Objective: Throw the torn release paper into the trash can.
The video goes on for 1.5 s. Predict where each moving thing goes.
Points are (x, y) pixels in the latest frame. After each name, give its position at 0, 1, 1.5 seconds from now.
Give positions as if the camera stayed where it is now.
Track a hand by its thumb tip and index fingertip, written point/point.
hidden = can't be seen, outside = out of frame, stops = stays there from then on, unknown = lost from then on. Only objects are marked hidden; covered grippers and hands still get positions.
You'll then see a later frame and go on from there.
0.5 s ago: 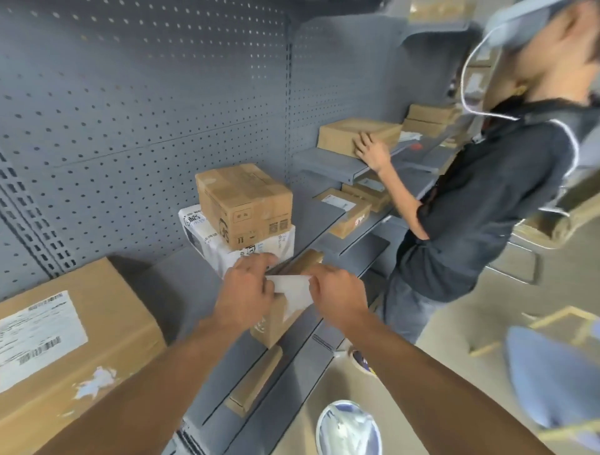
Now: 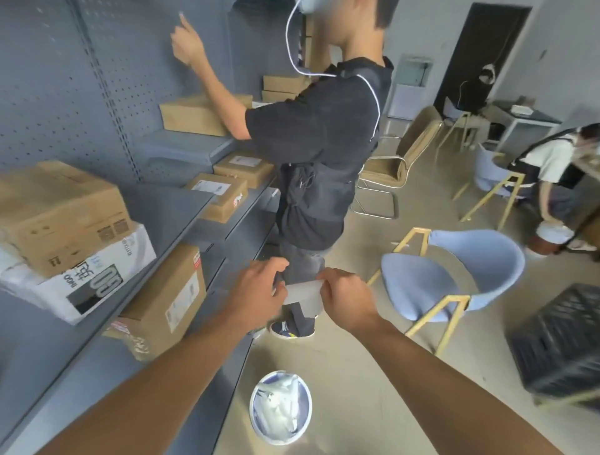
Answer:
white release paper: (304, 296) (298, 350) (290, 374)
left hand: (280, 285)/(284, 265) (285, 347)/(292, 336) (269, 371)/(273, 354)
right hand: (327, 283)/(319, 281) (305, 350)/(304, 344) (302, 379)/(304, 377)

